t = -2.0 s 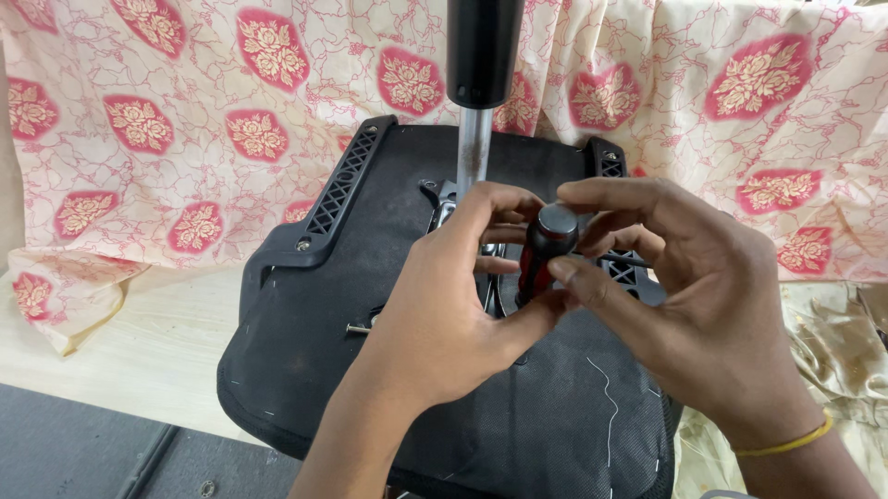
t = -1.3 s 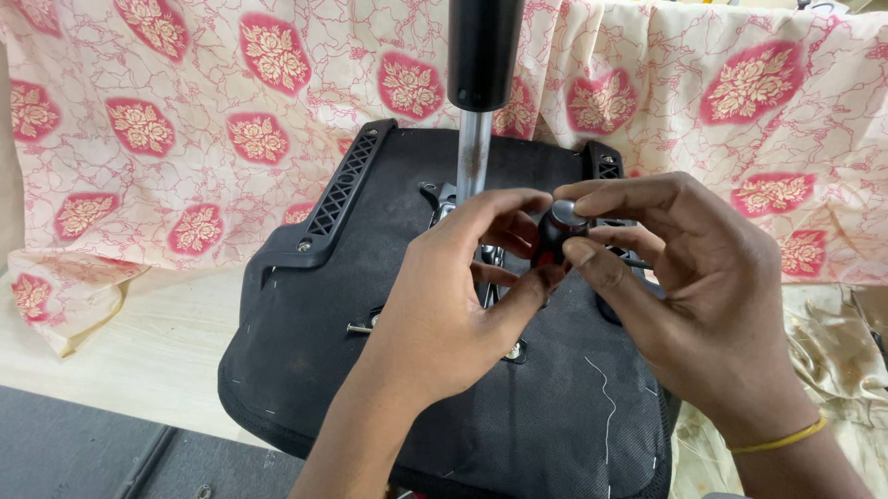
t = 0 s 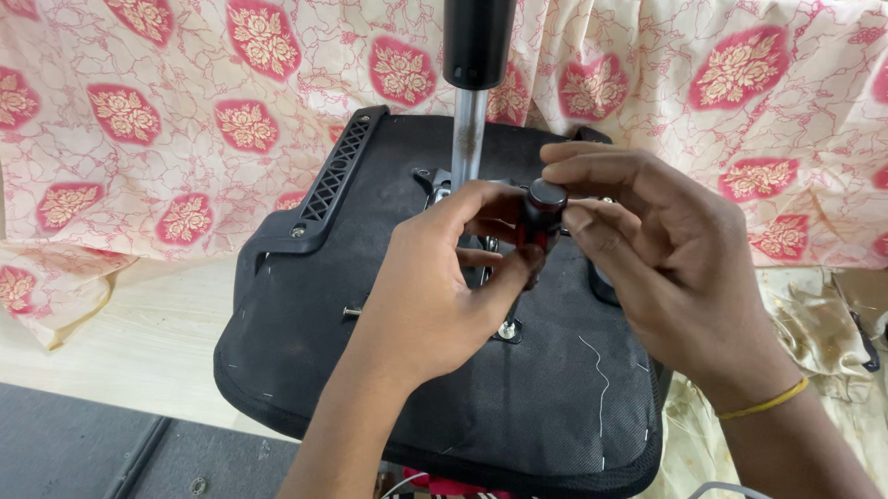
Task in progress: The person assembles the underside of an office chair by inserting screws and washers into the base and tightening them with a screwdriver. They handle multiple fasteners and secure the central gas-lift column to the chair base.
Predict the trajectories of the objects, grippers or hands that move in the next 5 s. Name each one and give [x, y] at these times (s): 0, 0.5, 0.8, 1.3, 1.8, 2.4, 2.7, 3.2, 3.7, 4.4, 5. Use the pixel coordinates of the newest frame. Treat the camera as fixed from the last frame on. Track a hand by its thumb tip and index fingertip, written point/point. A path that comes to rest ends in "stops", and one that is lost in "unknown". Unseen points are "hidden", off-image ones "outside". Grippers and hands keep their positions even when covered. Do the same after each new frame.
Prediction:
left hand: [541, 256]/[538, 211] [549, 254]/[536, 203] [553, 272]/[547, 202] [556, 265]/[553, 208] [565, 281]/[556, 223] [554, 265]/[545, 206] [542, 262]/[541, 188] [530, 255]/[530, 177] [518, 263]/[527, 189] [519, 261]/[512, 157] [550, 262]/[518, 152]
right hand: [581, 224]/[563, 183] [578, 230]/[591, 201] [557, 223]/[583, 196] [539, 232]/[557, 190] [528, 246]/[543, 196] [543, 242]/[543, 191] [548, 234]/[542, 188] [554, 233]/[528, 180] [556, 234]/[527, 177] [558, 239]/[531, 183] [550, 234]/[539, 182]

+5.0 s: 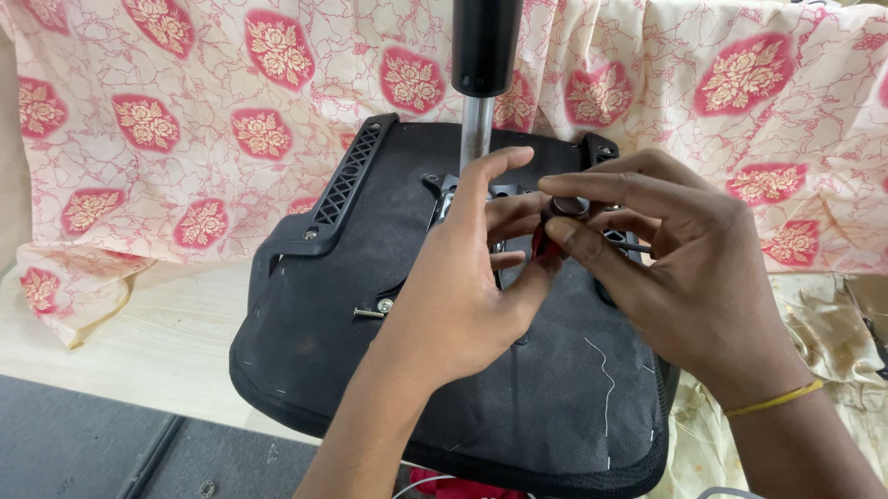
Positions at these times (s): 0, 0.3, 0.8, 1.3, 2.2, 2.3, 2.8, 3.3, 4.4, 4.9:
red and black screwdriver: [545, 249] [546, 241] [546, 240] [546, 241] [558, 250] [563, 260] [545, 239] [547, 231] [550, 235] [554, 236]
left hand: [556, 261]/[524, 155] [550, 256]/[527, 157] [538, 256]/[529, 171] [568, 257]/[555, 187] [562, 259]/[552, 177] [550, 256]/[551, 177] [563, 255]/[550, 167] [563, 252]/[547, 152] [566, 253]/[527, 138] [555, 258]/[535, 139]
right hand: [556, 233]/[545, 182] [561, 230]/[547, 178] [570, 228]/[548, 177] [568, 234]/[550, 188] [561, 229]/[567, 188] [573, 223]/[556, 188] [559, 219]/[547, 174] [569, 220]/[550, 182] [575, 227]/[560, 175] [578, 231]/[561, 178]

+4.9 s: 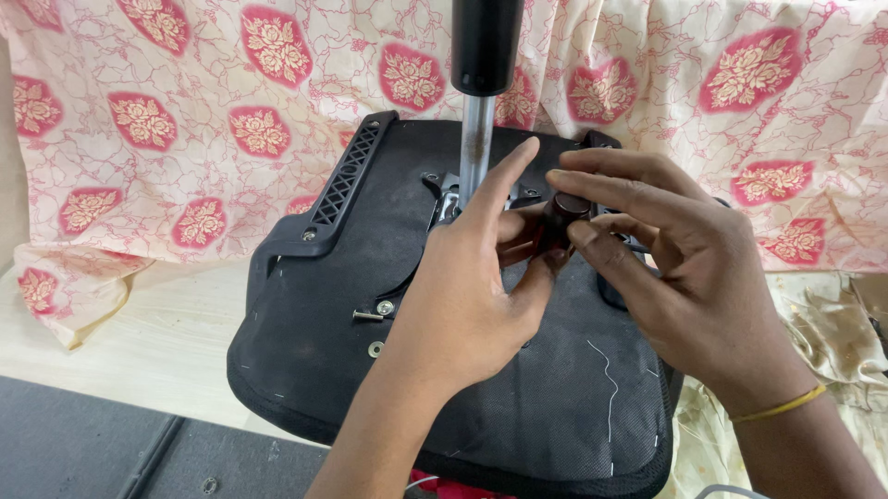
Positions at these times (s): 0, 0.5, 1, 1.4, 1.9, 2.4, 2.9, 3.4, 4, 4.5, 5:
red and black screwdriver: [551, 241] [540, 256] [533, 255] [542, 246] [520, 261] [529, 256] [528, 249] [530, 248] [517, 263] [519, 264] [511, 258]
left hand: [552, 263]/[532, 140] [566, 276]/[543, 230] [564, 273]/[539, 219] [569, 283]/[537, 204] [559, 261]/[515, 174] [563, 265]/[525, 169] [546, 273]/[516, 166] [535, 270]/[517, 142] [551, 278]/[518, 157] [550, 284]/[508, 156] [541, 274]/[509, 156]
right hand: [576, 237]/[559, 182] [556, 238]/[539, 193] [555, 245]/[538, 196] [532, 259]/[539, 212] [533, 251]/[529, 207] [546, 247]/[547, 201] [549, 237]/[535, 180] [550, 235]/[541, 190] [532, 256]/[530, 213] [534, 265]/[526, 196] [529, 256]/[515, 199]

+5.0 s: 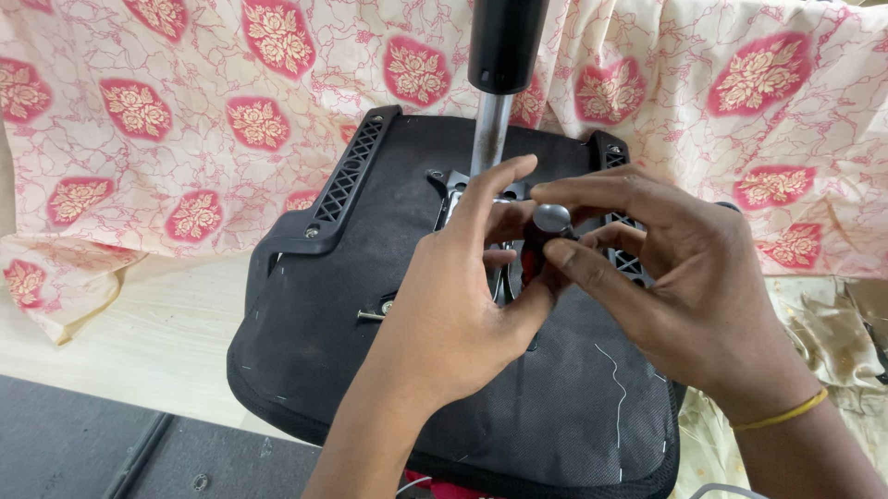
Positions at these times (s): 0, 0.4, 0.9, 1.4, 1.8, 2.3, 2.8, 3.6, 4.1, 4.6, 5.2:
red and black screwdriver: [534, 261] [555, 253] [551, 256] [544, 250] [540, 263] [533, 279] [512, 276] [532, 261] [549, 269] [550, 247] [572, 253]
left hand: [564, 278]/[534, 156] [564, 271]/[551, 157] [585, 271]/[552, 169] [573, 269]/[549, 180] [571, 288]/[543, 216] [543, 292]/[538, 215] [535, 286]/[523, 209] [533, 280]/[531, 180] [552, 274]/[527, 175] [550, 268]/[529, 154] [602, 270]/[554, 140]
right hand: [552, 259]/[540, 200] [583, 244]/[567, 197] [571, 253]/[559, 212] [577, 240]/[559, 196] [581, 260]/[560, 219] [553, 271]/[542, 227] [530, 262]/[522, 214] [545, 257]/[533, 202] [563, 248]/[541, 195] [572, 234]/[550, 180] [595, 237]/[585, 197]

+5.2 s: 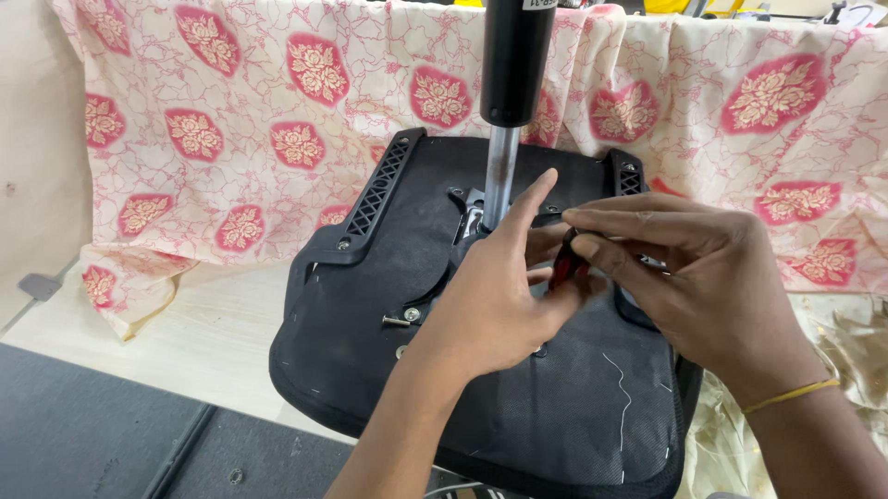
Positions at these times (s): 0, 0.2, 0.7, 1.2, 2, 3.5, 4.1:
red and black screwdriver: [566, 266] [563, 263] [566, 267] [582, 259] [591, 257] [581, 264] [579, 264]
left hand: [592, 282]/[550, 166] [593, 277]/[554, 186] [612, 301]/[579, 203] [602, 279]/[587, 188] [608, 274]/[586, 188] [580, 266]/[558, 152] [574, 264]/[562, 212]
right hand: [586, 252]/[578, 216] [581, 248]/[576, 205] [586, 262]/[570, 221] [608, 249]/[584, 211] [600, 257]/[586, 218] [595, 249]/[580, 200] [602, 241]/[577, 193]

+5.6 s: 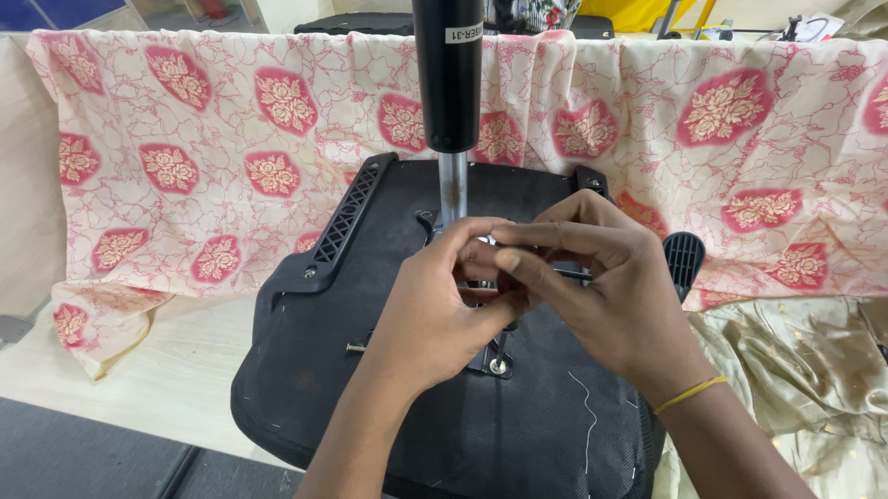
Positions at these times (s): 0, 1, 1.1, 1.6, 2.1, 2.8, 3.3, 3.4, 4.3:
red and black screwdriver: [511, 284] [512, 278] [510, 274] [513, 283] [514, 288] [515, 299] [522, 301] [522, 290] [525, 293]
left hand: [535, 298]/[518, 234] [529, 286]/[492, 210] [521, 279]/[487, 202] [511, 282]/[493, 188] [517, 292]/[499, 197] [526, 308]/[497, 210] [527, 310]/[505, 221] [526, 307]/[509, 215] [548, 318]/[511, 205]
right hand: [514, 263]/[506, 232] [515, 264]/[504, 224] [525, 251]/[505, 216] [529, 248]/[501, 223] [530, 273]/[506, 234] [507, 289]/[499, 243] [516, 282]/[514, 246] [522, 264]/[512, 235] [527, 272]/[523, 243]

